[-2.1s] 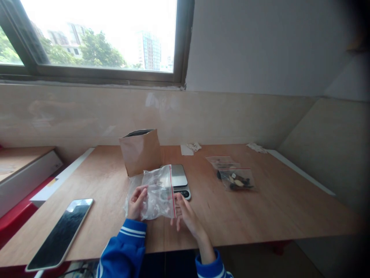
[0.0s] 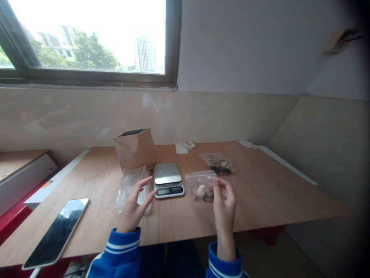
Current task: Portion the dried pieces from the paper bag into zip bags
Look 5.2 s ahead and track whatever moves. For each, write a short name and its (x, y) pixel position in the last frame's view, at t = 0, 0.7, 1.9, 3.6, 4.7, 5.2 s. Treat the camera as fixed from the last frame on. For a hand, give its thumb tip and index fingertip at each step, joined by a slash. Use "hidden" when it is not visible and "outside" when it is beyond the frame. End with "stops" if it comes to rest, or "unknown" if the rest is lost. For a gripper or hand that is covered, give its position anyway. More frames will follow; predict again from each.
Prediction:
zip bag with dried pieces: (203, 188) (172, 191) (174, 203) hidden hidden hidden
left hand: (153, 193)/(152, 179) (176, 200)/(172, 199) (154, 194)/(155, 206) unknown
right hand: (215, 184)/(215, 181) (170, 196)/(173, 201) (195, 188)/(196, 200) (141, 189)/(140, 176) (140, 195)/(136, 187) (143, 136)/(146, 129)

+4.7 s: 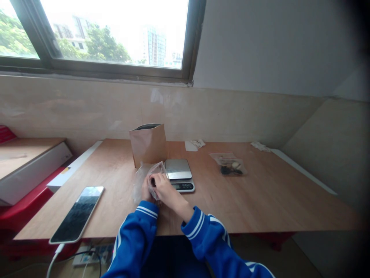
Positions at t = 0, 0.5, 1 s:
handful of dried pieces: hidden (165, 127) (146, 125)
right hand: (153, 186)/(149, 179) (159, 129)/(163, 123) (141, 128)/(141, 122)

